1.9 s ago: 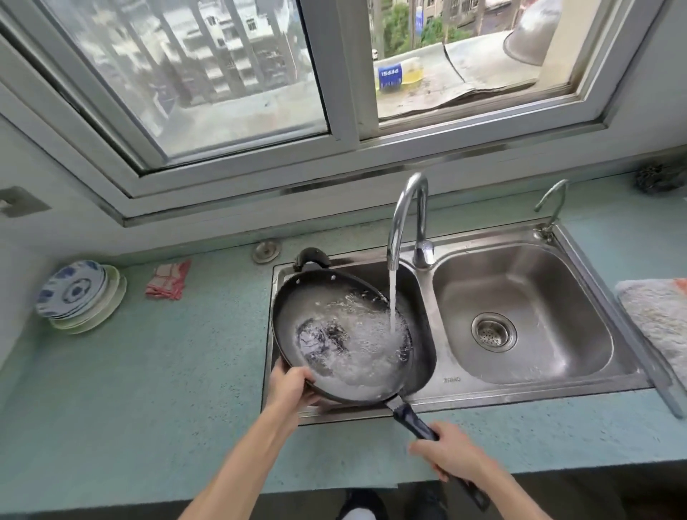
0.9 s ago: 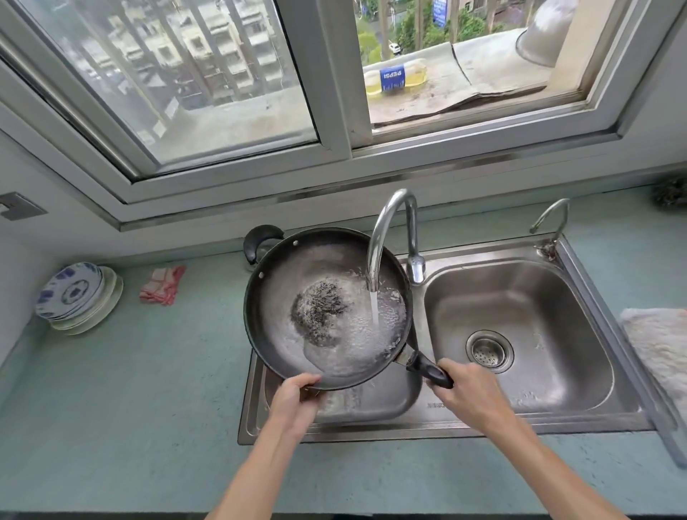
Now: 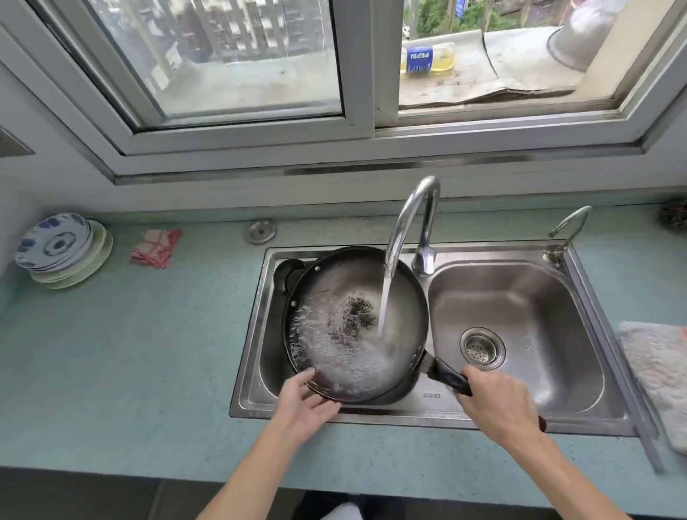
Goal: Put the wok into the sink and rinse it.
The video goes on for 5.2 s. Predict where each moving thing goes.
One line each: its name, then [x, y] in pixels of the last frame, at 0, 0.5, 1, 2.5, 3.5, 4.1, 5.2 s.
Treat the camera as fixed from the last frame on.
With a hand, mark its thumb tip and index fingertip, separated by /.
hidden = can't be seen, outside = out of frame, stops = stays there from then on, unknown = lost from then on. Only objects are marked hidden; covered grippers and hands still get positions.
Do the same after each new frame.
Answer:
black wok with long handle: [355, 325] [335, 336] [316, 321] [339, 349] [386, 334] [380, 320] [374, 333]
left hand: [323, 374]/[321, 383] [270, 362]/[270, 349] [295, 352]/[301, 367] [292, 343]/[299, 337] [387, 303]/[399, 298] [358, 295]/[365, 298] [352, 274]/[363, 284]
right hand: [457, 383]/[469, 386] [411, 428]/[434, 435] [378, 437]/[404, 438] unknown

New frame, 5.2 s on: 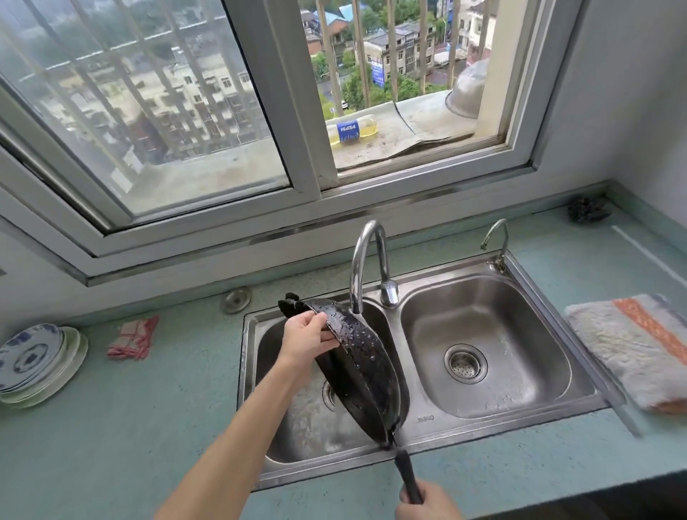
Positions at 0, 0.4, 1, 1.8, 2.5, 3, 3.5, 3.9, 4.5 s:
black wok with long handle: [354, 367] [367, 368] [369, 365] [321, 367] [319, 357] [298, 354] [350, 368] [365, 380] [388, 393]
left hand: [323, 316]/[334, 323] [352, 311]/[365, 319] [343, 315]/[356, 319] [256, 380]/[266, 378] [269, 414]/[274, 409] [253, 412]/[255, 405] [295, 428]/[307, 421] [309, 391]/[316, 403] [330, 393]/[334, 393]
right hand: [401, 510]/[411, 514] [363, 506]/[377, 518] unknown

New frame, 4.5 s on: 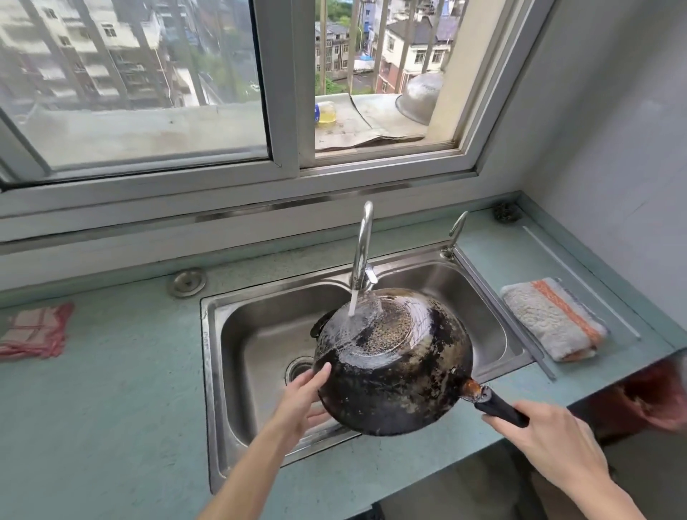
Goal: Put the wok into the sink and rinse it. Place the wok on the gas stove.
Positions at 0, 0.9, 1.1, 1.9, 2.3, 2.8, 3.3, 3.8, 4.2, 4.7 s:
black wok with long handle: [393, 361] [332, 349] [311, 344] [286, 351] [279, 338] [257, 335] [275, 318] [278, 317] [283, 317] [302, 312]
left hand: [336, 368]/[326, 370] [254, 355]/[250, 353] [231, 352]/[226, 346] [247, 300]/[222, 291] [281, 421]/[282, 436] [312, 362]/[318, 377] [310, 350]/[313, 363] [310, 351]/[313, 364] [319, 351]/[322, 363] [338, 354]/[347, 371]
right hand: [484, 415]/[519, 433] [421, 399]/[461, 415] [402, 390]/[441, 401] [376, 432]/[394, 435] [365, 427]/[382, 425] [333, 435]/[348, 435] [386, 318]/[378, 313] [391, 314]/[371, 290] [350, 374]/[363, 414] [401, 454]/[393, 432]

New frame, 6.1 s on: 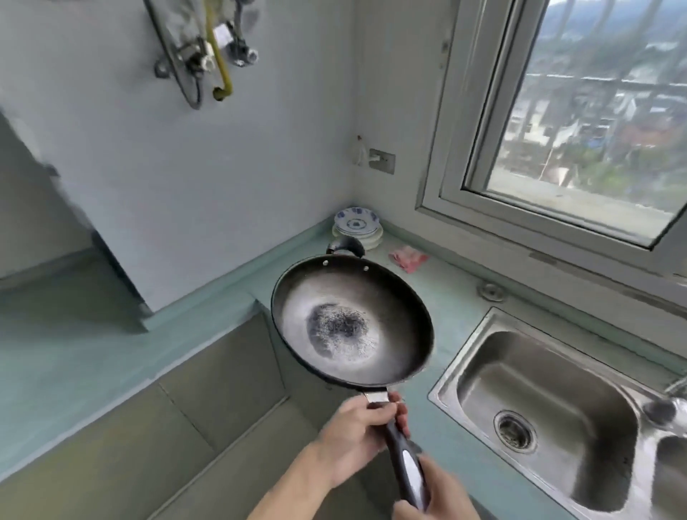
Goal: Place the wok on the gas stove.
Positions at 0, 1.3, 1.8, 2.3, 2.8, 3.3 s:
black wok with long handle: [351, 321] outside outside outside outside outside
left hand: [401, 413]/[404, 402] outside outside outside outside outside
right hand: [390, 498]/[388, 463] outside unknown

